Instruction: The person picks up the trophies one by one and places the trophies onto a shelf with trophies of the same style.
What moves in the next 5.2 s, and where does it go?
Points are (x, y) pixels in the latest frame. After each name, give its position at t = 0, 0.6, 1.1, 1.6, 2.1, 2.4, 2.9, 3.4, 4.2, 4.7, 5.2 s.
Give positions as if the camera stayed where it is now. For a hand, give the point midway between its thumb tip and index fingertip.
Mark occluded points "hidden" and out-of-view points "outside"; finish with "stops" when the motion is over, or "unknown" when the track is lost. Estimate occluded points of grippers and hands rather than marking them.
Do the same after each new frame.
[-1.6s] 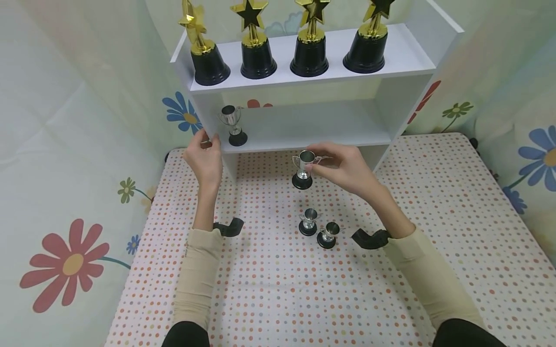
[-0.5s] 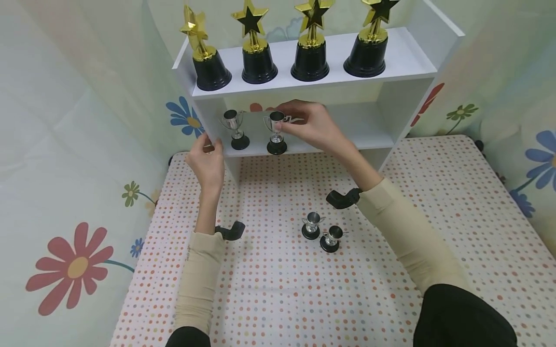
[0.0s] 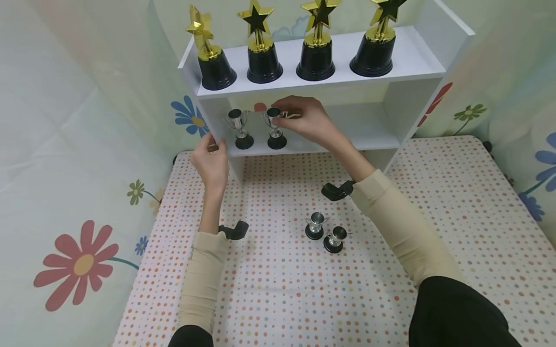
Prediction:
small silver cup trophy: (335, 240) (335, 240) (335, 240) (335, 240) (335, 240) (335, 240) (335, 240) (336, 239) (341, 235) (343, 216) (327, 195)
right hand: (286, 114) (298, 120) (324, 147) (342, 185) (349, 214) (349, 226) (348, 233) (349, 235) (354, 229) (356, 210) (342, 189)

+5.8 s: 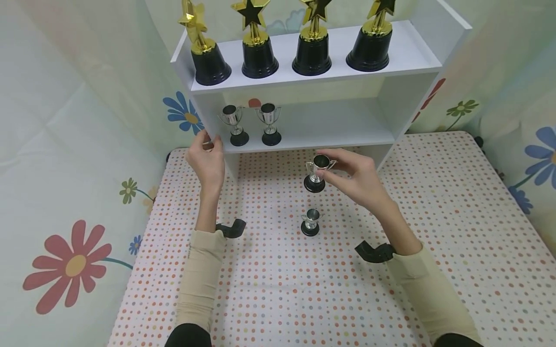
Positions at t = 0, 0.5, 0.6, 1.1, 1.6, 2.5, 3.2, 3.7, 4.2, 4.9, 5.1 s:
small silver cup trophy: (317, 173) (313, 141) (312, 138) (308, 126) stops
right hand: (331, 165) (325, 128) (323, 125) (317, 112) (315, 108) (328, 120) (336, 153) (333, 190) (325, 212) (324, 217) (325, 217)

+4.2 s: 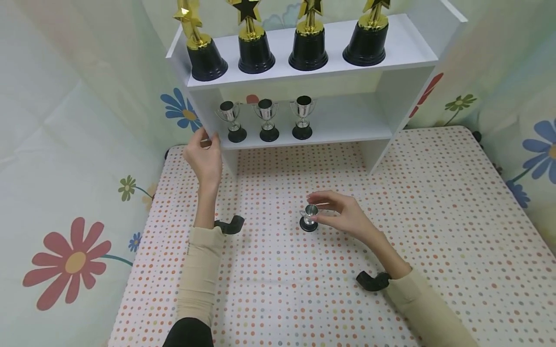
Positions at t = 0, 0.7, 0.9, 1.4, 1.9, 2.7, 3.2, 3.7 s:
small silver cup trophy: (310, 218) (309, 219) (310, 219) (319, 213) (329, 198) (347, 151) (348, 129) (348, 117)
right hand: (324, 208) (322, 213) (323, 213) (332, 207) (343, 191) (360, 143) (362, 119) (361, 103)

